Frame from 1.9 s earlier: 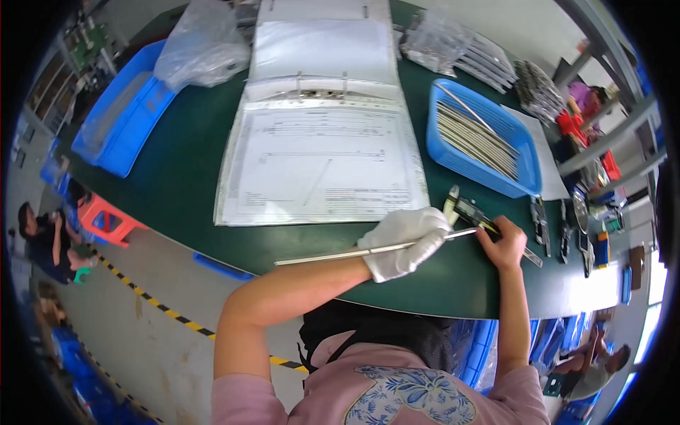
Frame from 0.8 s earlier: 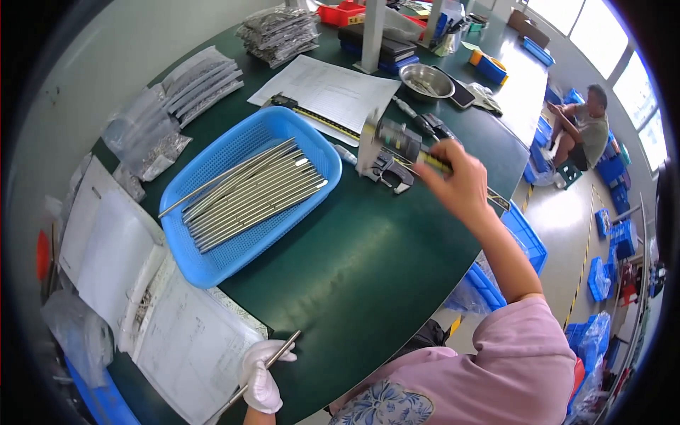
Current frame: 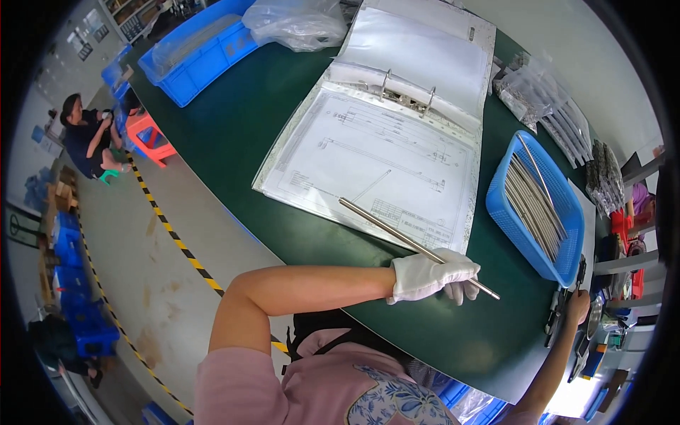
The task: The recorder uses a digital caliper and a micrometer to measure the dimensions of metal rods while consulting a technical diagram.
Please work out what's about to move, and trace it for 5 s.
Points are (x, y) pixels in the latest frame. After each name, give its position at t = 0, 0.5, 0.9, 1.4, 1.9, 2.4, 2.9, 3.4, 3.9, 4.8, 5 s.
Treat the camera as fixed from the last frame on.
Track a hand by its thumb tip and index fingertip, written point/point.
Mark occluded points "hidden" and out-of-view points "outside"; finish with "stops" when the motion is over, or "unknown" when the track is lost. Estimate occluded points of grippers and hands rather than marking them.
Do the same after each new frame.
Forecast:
steel rod: (421, 249) (423, 254) (419, 256) (412, 241) (384, 186) (383, 194) (374, 199) (371, 204) (374, 202) stops
left hand: (476, 266)/(471, 292) (477, 266)/(469, 294) (477, 269)/(465, 298) (324, 169)/(357, 194) (299, 144)/(302, 146) (288, 159)/(295, 151) (273, 160)/(284, 151) (263, 164)/(275, 154) (269, 164)/(279, 153) stops
right hand: (576, 290)/(579, 294) (513, 294)/(499, 302) (500, 298)/(488, 309) (490, 285)/(482, 288) (454, 228)/(454, 221) (450, 232)/(454, 226) (447, 240)/(451, 231) (447, 243)/(451, 234) (450, 236)/(453, 233) (452, 232)/(456, 227) (449, 233)/(456, 227)

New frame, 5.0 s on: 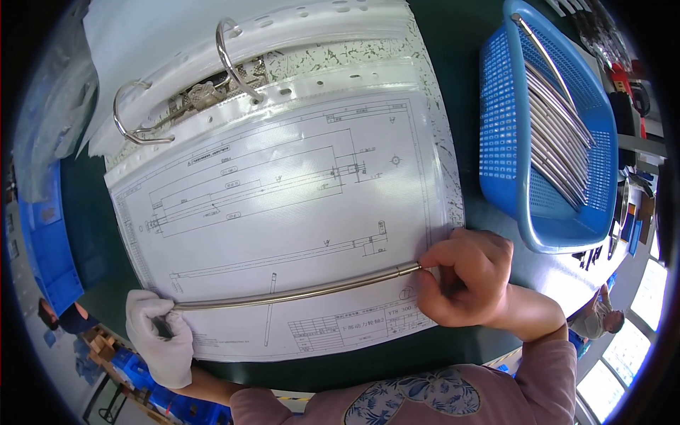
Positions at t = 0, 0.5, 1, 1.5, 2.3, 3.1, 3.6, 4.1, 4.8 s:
left hand: (172, 311)/(164, 310) (171, 310)/(164, 309) (173, 310)/(165, 310) (172, 311)/(164, 311) (179, 307)/(172, 304) (195, 306)/(175, 310) (178, 300)/(172, 296) (184, 300)/(176, 297) (184, 302)/(175, 301)

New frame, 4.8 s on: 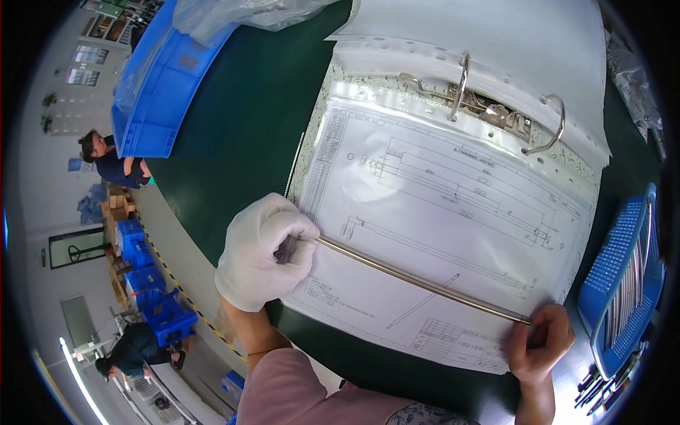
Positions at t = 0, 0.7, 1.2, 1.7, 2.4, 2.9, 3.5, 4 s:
steel rod: (430, 286) (431, 284) (435, 286) (447, 282) (437, 279) stops
left hand: (307, 241)/(309, 235) (309, 241)/(310, 233) (307, 240)/(306, 232) (286, 218)/(282, 220) (274, 216)/(271, 216) (298, 228)/(309, 222) (307, 235)/(328, 223) (299, 232)/(313, 220)

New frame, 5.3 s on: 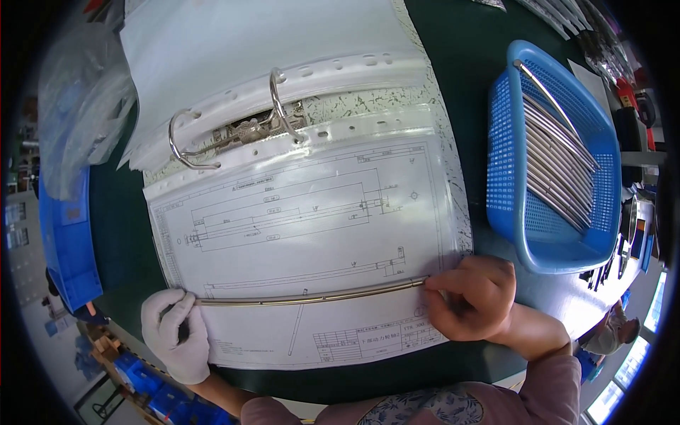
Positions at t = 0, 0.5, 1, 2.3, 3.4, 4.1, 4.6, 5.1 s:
steel rod: (308, 297) (309, 299) (307, 298) (297, 278) (297, 278) (318, 284) (315, 289) (303, 263)
left hand: (192, 305)/(188, 301) (192, 305)/(187, 302) (186, 306)/(181, 300) (315, 404)/(271, 338) (135, 319)/(126, 285) (214, 292)/(212, 287) (208, 294)/(206, 290) (196, 262)/(191, 257)
right hand: (436, 289)/(438, 281) (439, 288)/(441, 281) (438, 286)/(436, 274) (371, 423)/(388, 411) (445, 293)/(451, 286) (450, 261)/(453, 257) (461, 263)/(464, 250) (461, 251)/(464, 239)

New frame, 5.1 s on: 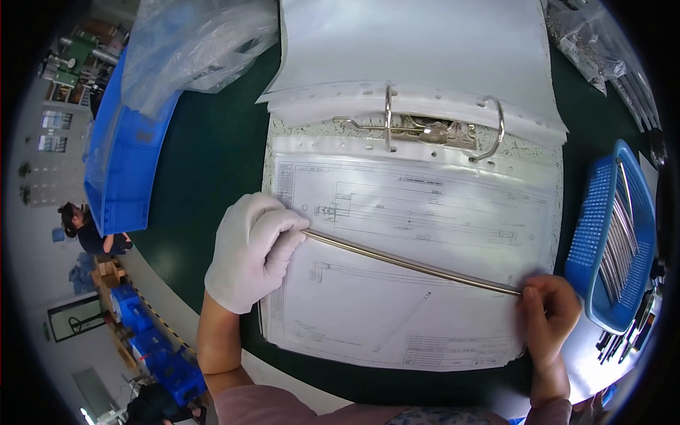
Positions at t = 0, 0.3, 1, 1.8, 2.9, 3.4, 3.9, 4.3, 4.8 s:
steel rod: (420, 267) (420, 268) (421, 255) (418, 258) (425, 262) (417, 261) (431, 259) (414, 258) (428, 252)
left hand: (298, 233)/(298, 226) (301, 237)/(301, 230) (293, 236)/(294, 224) (298, 264)/(305, 239) (356, 318)/(351, 252) (398, 323)/(424, 268) (423, 317)/(450, 267) (423, 301)/(446, 264) (448, 272)/(460, 253)
right hand: (529, 292)/(534, 283) (533, 297)/(537, 288) (538, 279)/(541, 271) (540, 282)/(540, 268) (523, 301)/(527, 274) (517, 302)/(520, 276) (519, 304)/(523, 281) (524, 286)/(527, 267) (526, 283)/(532, 280)

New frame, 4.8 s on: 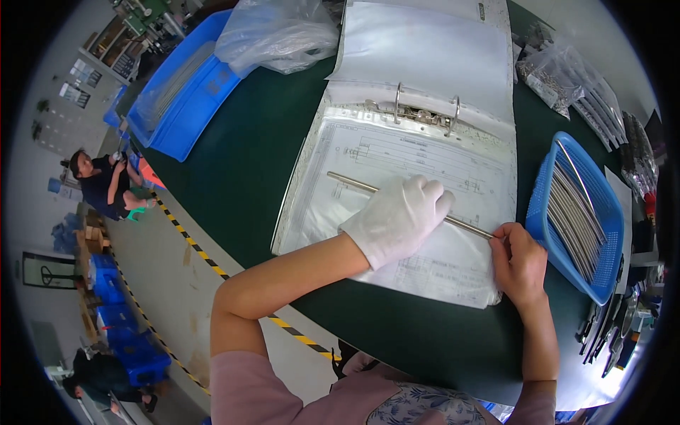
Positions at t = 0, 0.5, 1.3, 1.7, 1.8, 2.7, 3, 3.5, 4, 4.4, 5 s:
steel rod: (416, 206) (436, 290) (439, 311) (443, 317) (447, 317) (448, 285) (437, 283) (453, 295) (454, 302) (455, 308) (453, 314)
black digital caliper: hidden (616, 293) (616, 293) (616, 293) (616, 293) (621, 284) (631, 299) (548, 340) (543, 345) (540, 347) (538, 350)
left hand: (432, 223)/(441, 207) (456, 307)/(455, 299) (509, 319)/(514, 328) (499, 321)/(499, 330) (496, 321)/(494, 329) (490, 273)/(497, 284) (481, 273)/(487, 282) (498, 290)/(500, 299) (494, 300)/(497, 310) (493, 308)/(499, 319) (492, 313)/(499, 327)
right hand: (497, 245)/(501, 240) (510, 318)/(509, 316) (526, 335)/(513, 340) (504, 336)/(493, 337) (499, 335)/(489, 336) (615, 272)/(622, 279) (617, 300)/(635, 286) (539, 349)/(558, 334) (538, 354)/(558, 326) (536, 357)/(557, 324) (532, 359)/(554, 329)

